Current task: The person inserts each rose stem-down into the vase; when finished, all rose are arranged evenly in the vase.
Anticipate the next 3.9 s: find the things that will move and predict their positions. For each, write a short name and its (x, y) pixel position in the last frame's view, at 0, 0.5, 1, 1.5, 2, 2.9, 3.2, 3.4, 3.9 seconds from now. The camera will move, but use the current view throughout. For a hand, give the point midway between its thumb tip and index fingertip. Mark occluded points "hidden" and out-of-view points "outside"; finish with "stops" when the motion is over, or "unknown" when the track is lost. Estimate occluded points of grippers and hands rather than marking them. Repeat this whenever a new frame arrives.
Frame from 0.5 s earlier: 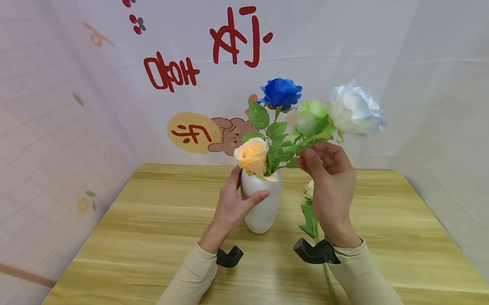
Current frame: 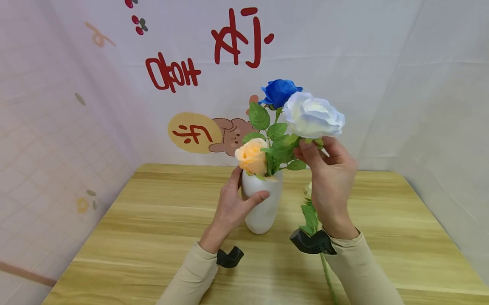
pale blue and white rose: (313, 117) (305, 125) (304, 141) (294, 138) stops
cream rose: (309, 213) (309, 213) (309, 213) (309, 213) (309, 213) (309, 213) (309, 213) (309, 213) (321, 196)
right hand: (305, 137) (294, 149) (291, 161) (302, 170) (323, 190) (325, 227) (323, 232) stops

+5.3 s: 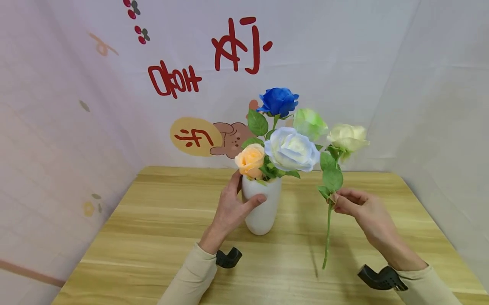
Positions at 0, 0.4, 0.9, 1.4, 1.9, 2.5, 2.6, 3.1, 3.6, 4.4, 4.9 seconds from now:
cream rose: (336, 165) (374, 130) (427, 95) (429, 88) (413, 92) (402, 95) (393, 98) (366, 111) (347, 128) (362, 154) (357, 135)
right hand: (334, 197) (350, 176) (374, 142) (368, 125) (350, 129) (338, 135) (333, 138) (310, 148) (296, 166) (304, 166) (316, 152)

